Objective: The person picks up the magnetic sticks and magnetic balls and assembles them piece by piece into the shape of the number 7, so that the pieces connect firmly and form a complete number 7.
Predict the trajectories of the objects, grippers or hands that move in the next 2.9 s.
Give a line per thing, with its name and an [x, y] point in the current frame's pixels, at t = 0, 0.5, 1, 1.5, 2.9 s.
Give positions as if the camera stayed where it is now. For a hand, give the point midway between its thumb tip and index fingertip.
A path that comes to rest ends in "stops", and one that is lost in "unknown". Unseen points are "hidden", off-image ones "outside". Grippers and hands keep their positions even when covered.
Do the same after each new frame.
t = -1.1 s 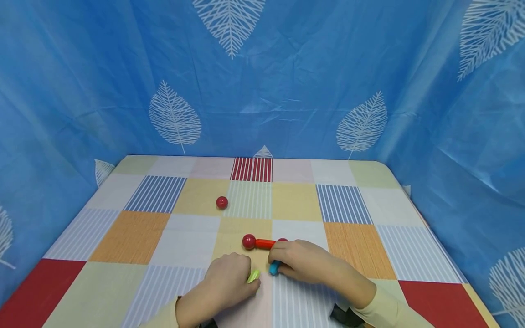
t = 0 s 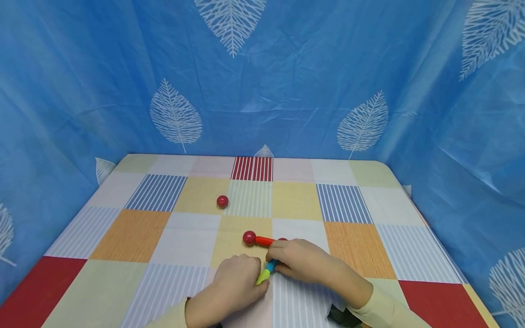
red magnetic ball: [222, 201] [222, 201] [222, 201] [222, 202] [226, 251]
left hand: [263, 283] [261, 270] [227, 207] [223, 203] [228, 256]

